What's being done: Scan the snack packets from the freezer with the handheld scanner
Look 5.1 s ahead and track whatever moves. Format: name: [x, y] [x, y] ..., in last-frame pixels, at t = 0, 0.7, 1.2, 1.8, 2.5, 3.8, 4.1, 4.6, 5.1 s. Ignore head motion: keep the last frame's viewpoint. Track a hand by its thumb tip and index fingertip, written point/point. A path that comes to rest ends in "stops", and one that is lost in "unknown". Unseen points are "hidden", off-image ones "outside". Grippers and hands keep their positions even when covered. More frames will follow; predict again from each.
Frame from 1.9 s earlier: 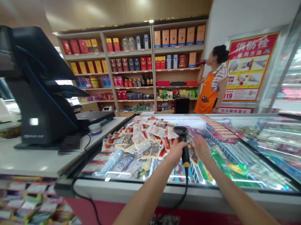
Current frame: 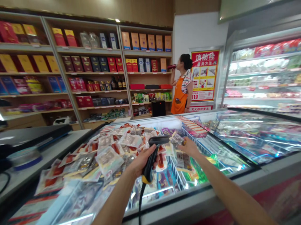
black and yellow handheld barcode scanner: [153, 155] [154, 152] [157, 152] [154, 152] [148, 150] [144, 147] [147, 148] [147, 138] [150, 145]
small dark snack packet: [177, 139] [187, 132] [184, 131] [177, 131] [199, 134] [187, 129] stops
dark snack packet with yellow edge: [183, 161] [183, 161] [183, 161] [183, 161] [183, 161] [175, 132] [175, 132] [178, 133] [179, 133]
left hand: [154, 145]/[156, 154] [155, 144]/[159, 151] [157, 143]/[162, 149] [154, 142]/[161, 149] [150, 141]/[152, 149] [145, 140]/[148, 146] [148, 140]/[151, 147] [148, 131]/[151, 137] [152, 137]/[154, 145]
right hand: [180, 145]/[184, 143] [186, 137]/[191, 134] [183, 137]/[189, 134] [181, 139]/[187, 137] [195, 136]/[203, 133] [177, 131]/[177, 130] [178, 132]/[178, 129] [182, 130]/[182, 127] [183, 130]/[182, 126]

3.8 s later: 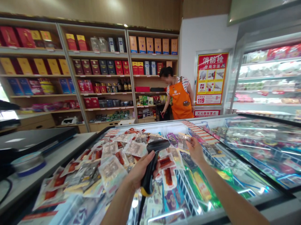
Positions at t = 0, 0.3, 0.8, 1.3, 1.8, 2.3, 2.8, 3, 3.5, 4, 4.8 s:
black and yellow handheld barcode scanner: [152, 161] [156, 163] [156, 151] [159, 159] [142, 162] [140, 160] [153, 164] [153, 165] [153, 163] [146, 160] [150, 162]
dark snack packet with yellow edge: [185, 142] [185, 143] [188, 144] [189, 144] [191, 142] hidden hidden hidden hidden hidden hidden
red sausage snack packet: [166, 162] [166, 162] [166, 162] [166, 162] [166, 162] [168, 147] [179, 141] [180, 142] [178, 144] [186, 144] [200, 144]
pale snack packet: [177, 157] [177, 157] [177, 157] [177, 157] [177, 157] [177, 157] [177, 157] [177, 157] [177, 157] [177, 157] [181, 145]
left hand: [154, 152]/[156, 160] [157, 154]/[161, 162] [157, 143]/[160, 150] [162, 150]/[164, 159] [145, 152]/[148, 161] [143, 151]/[146, 160] [155, 154]/[159, 162] [154, 153]/[159, 163] [154, 153]/[159, 162] [148, 150]/[154, 160] [152, 152]/[155, 164]
right hand: [187, 141]/[187, 140] [188, 142]/[188, 139] [192, 140]/[192, 136] [193, 140]/[192, 135] [191, 143]/[192, 142] [177, 151]/[175, 149] [185, 145]/[184, 143] [186, 146]/[184, 145] [185, 147]/[184, 147] unknown

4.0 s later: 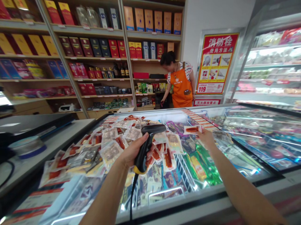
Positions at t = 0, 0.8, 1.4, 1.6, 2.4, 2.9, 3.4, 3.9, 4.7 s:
black and yellow handheld barcode scanner: [146, 145] [150, 147] [151, 148] [147, 146] [137, 142] [142, 144] [145, 143] [145, 144] [140, 143]
red sausage snack packet: [188, 129] [203, 129] stops
pale snack packet: [174, 142] [181, 131] [179, 131] [188, 133] [204, 137] stops
clear pale snack packet: [161, 137] [161, 137] [161, 137] [161, 137] [158, 135] [176, 129] [175, 129] [175, 130] [206, 130]
left hand: [148, 135]/[154, 145] [153, 138]/[156, 149] [153, 137]/[159, 145] [150, 135]/[154, 145] [141, 133]/[143, 142] [146, 133]/[149, 143] [147, 133]/[154, 141] [146, 133]/[153, 141] [143, 133]/[146, 142]

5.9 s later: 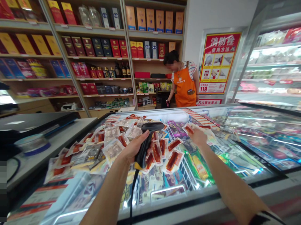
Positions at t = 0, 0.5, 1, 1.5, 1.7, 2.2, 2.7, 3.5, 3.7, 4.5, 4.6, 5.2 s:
red sausage snack packet: [190, 130] [194, 130] [202, 131] stops
red sausage snack packet: [174, 144] [174, 144] [173, 143] [176, 137] [178, 137] [180, 127] [184, 128] [203, 138] stops
red sausage snack packet: hidden hidden hidden [168, 141] [168, 141] [168, 141] [168, 141] [174, 131] [177, 130] [199, 129] hidden hidden
large red sausage snack packet: [174, 161] [174, 161] [174, 161] [174, 161] [174, 161] [174, 161] [174, 161] [174, 161] [174, 161] [174, 161] [174, 161] [179, 140]
right hand: [189, 132]/[192, 132] [183, 133]/[188, 135] [169, 140]/[173, 131] [174, 140]/[178, 133] [175, 141]/[180, 135] [179, 131]/[185, 120] [184, 132]/[188, 121] [174, 135]/[175, 125] [176, 134]/[179, 123] [195, 129]/[198, 123] [188, 132]/[192, 126] [178, 136]/[181, 126]

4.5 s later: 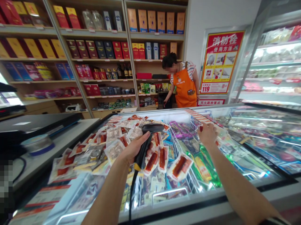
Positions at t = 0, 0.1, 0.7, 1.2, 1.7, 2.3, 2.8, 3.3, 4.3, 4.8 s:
black and yellow handheld barcode scanner: [145, 144] [144, 143] [147, 144] [151, 146] [144, 144] [142, 144] [148, 145] [150, 145] [141, 144] [150, 147]
red sausage snack packet: [201, 129] hidden hidden hidden hidden [211, 136] stops
large red sausage snack packet: [181, 167] [181, 167] [182, 141] [181, 134] [195, 133] [201, 135] stops
red sausage snack packet: [163, 157] [163, 157] [163, 157] [163, 157] [163, 157] [163, 158] [181, 131] [181, 132] hidden hidden
red sausage snack packet: [157, 139] [157, 139] [157, 139] [157, 139] [157, 139] [157, 139] [157, 139] [157, 139] [163, 136] [180, 130]
left hand: [150, 133]/[151, 142] [149, 133]/[151, 142] [151, 135]/[153, 143] [155, 138]/[158, 148] [149, 134]/[150, 142] [147, 134]/[149, 142] [152, 136]/[152, 145] [153, 137]/[156, 146] [146, 133]/[148, 142] [153, 137]/[155, 148]
right hand: [197, 129]/[201, 124] [191, 133]/[194, 127] [180, 137]/[183, 127] [180, 131]/[184, 122] [194, 131]/[194, 127] [160, 157]/[164, 143] [181, 134]/[182, 136] [180, 135]/[181, 133] [163, 138]/[167, 133] [179, 134]/[182, 128]

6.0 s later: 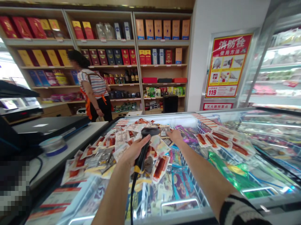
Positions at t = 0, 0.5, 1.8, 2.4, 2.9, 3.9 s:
black and yellow handheld barcode scanner: [144, 147] [150, 148] [148, 148] [154, 150] [144, 146] [137, 152]
dark snack packet with yellow edge: [165, 132] [181, 136] [200, 139] stops
small dark snack packet: [167, 141] [167, 141] [174, 138] [184, 135] [206, 132] [209, 135]
left hand: [150, 136]/[150, 145] [155, 137]/[157, 147] [154, 137]/[155, 146] [158, 139]/[159, 147] [148, 136]/[150, 144] [140, 140]/[143, 151]
right hand: [168, 132]/[170, 133] [185, 138]/[185, 139] [176, 140]/[177, 138] [185, 138]/[186, 135] [202, 137]/[203, 132] [174, 137]/[174, 140]

